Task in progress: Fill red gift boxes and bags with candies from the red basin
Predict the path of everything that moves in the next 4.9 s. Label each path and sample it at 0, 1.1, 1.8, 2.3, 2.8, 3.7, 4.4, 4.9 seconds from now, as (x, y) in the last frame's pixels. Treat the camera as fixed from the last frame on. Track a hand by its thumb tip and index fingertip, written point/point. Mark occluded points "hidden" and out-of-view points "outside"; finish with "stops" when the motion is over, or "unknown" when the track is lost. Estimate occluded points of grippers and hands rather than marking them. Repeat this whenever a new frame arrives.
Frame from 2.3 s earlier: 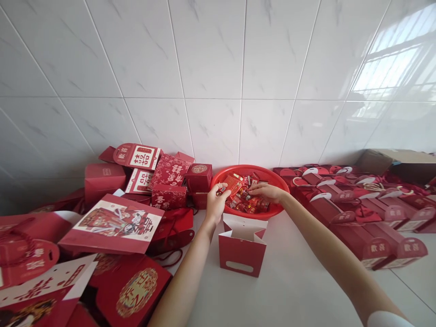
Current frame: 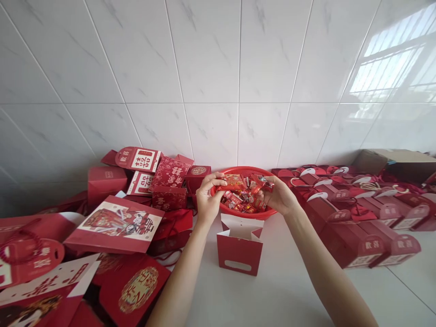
red gift bag with window: (239, 250) (239, 250) (239, 250) (239, 250) (239, 250) (243, 241) stops
red and gold snack packet: (232, 183) (224, 182) (225, 182) (225, 182) (235, 183) (246, 205) (248, 214) (246, 203)
small red wrapped candy: hidden (292, 283) (294, 284) (264, 220) hidden hidden hidden hidden
left hand: (225, 188)/(226, 186) (217, 185)/(220, 184) (219, 185)/(220, 185) (217, 185)/(221, 185) (224, 189)/(228, 189) (240, 223)/(246, 214) (239, 226)/(247, 214) (244, 211)/(246, 200)

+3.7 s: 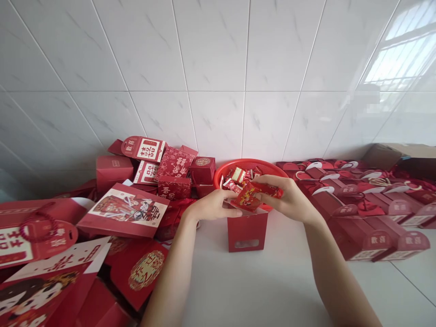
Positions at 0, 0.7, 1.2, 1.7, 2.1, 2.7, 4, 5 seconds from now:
red and gold snack packet: (251, 196) (252, 204) (251, 193) (250, 199) (249, 194) (249, 198) (244, 211) hidden
left hand: (244, 213)/(249, 205) (243, 216)/(251, 204) (249, 201)/(250, 191) (243, 211)/(250, 202) (232, 211)/(246, 208) (234, 208)/(244, 212) (234, 209)/(246, 209) (233, 209)/(245, 208)
right hand: (258, 193)/(249, 185) (256, 198)/(249, 195) (255, 185)/(251, 177) (259, 200)/(253, 192) (256, 196)/(249, 188) (259, 197)/(246, 188) (250, 213)/(246, 212) (250, 216)/(241, 223)

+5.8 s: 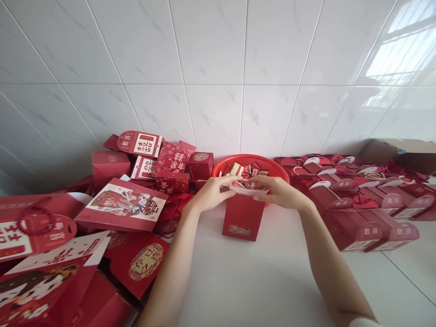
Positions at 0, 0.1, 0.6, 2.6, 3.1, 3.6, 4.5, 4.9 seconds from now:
red gift bag with window: (244, 215) (242, 215) (251, 206) hidden hidden hidden hidden hidden
red gift bag with wedding couple picture: (124, 205) (124, 205) (124, 205) (124, 205) (121, 209) (169, 217) (239, 229) (237, 228)
left hand: (236, 192)/(243, 180) (236, 190)/(242, 176) (236, 182)/(240, 180) (245, 196)/(250, 195) (239, 219)/(251, 223) (221, 194)/(231, 190) (232, 202)/(234, 209) (234, 205)/(238, 208)
right hand: (254, 196)/(245, 183) (253, 196)/(245, 184) (256, 181)/(252, 174) (320, 160)/(320, 160) (217, 209)/(225, 214) unknown

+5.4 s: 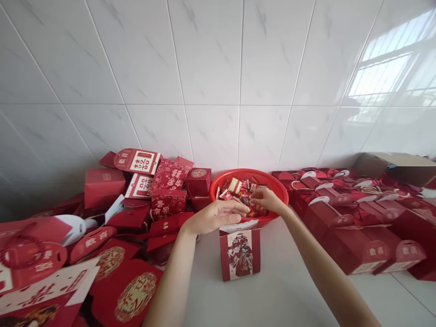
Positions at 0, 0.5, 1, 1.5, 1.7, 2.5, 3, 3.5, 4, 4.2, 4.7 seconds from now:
red and yellow snack packet: hidden hidden hidden hidden (249, 208) (256, 178) (257, 178) (263, 172) (256, 175) (252, 176) (249, 178)
small bunch of wrapped candies: hidden hidden hidden hidden hidden hidden hidden (247, 190) (243, 186) (241, 188) (236, 189)
left hand: (242, 217)/(248, 213) (235, 215)/(244, 217) (228, 203)/(236, 195) (236, 206)/(240, 203) (241, 192)/(240, 193) (238, 208)/(247, 204) (247, 216)/(253, 207) (252, 199)/(256, 193) (241, 190)/(243, 181) (241, 189)/(243, 182) (247, 192)/(244, 183)
right hand: (250, 199)/(251, 200) (244, 217)/(242, 214) (247, 216)/(245, 216) (244, 211)/(243, 210) (242, 201)/(243, 201) (257, 181)/(261, 187) (258, 181)/(261, 187) (264, 177)/(265, 183) (257, 178)/(258, 180) (253, 179)/(251, 180) (253, 179)/(252, 181)

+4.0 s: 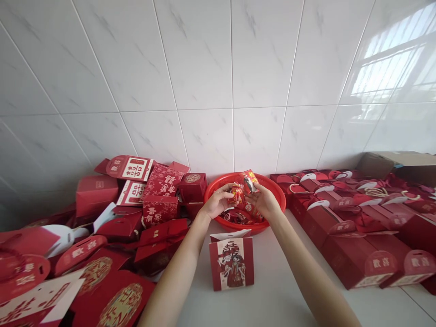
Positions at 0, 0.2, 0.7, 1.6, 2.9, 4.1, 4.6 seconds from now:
red gift bag with wedding couple picture: (232, 262) (232, 262) (232, 262) (232, 262) (223, 256) (221, 253) (221, 252)
red and yellow snack packet: (250, 180) (245, 181) (241, 184) (244, 184) (243, 257) hidden (241, 278)
small bunch of wrapped candies: (236, 193) (234, 194) (230, 195) (230, 193) (222, 226) hidden hidden
left hand: (234, 196)/(236, 186) (234, 196)/(236, 188) (240, 199)/(238, 188) (234, 194)/(235, 192) (219, 233)/(223, 227) (214, 234)/(231, 223) (213, 230)/(235, 213)
right hand: (252, 183)/(252, 185) (247, 184)/(245, 185) (246, 185)/(245, 187) (248, 185)/(248, 187) (254, 251)/(250, 260) unknown

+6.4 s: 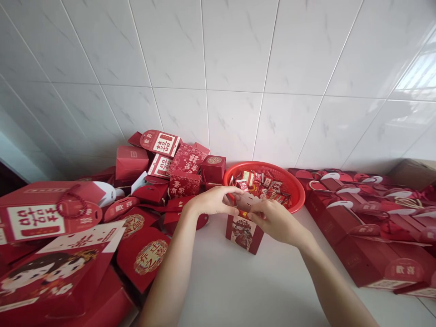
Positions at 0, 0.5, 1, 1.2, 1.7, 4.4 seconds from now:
left hand: (239, 215)/(246, 195) (239, 210)/(245, 196) (238, 206)/(242, 201) (237, 204)/(240, 198) (240, 213)/(238, 208) (212, 180)/(218, 177)
right hand: (256, 215)/(264, 224) (259, 201)/(265, 211) (261, 211)/(256, 209) (261, 208)/(255, 210) (256, 213)/(259, 218) unknown

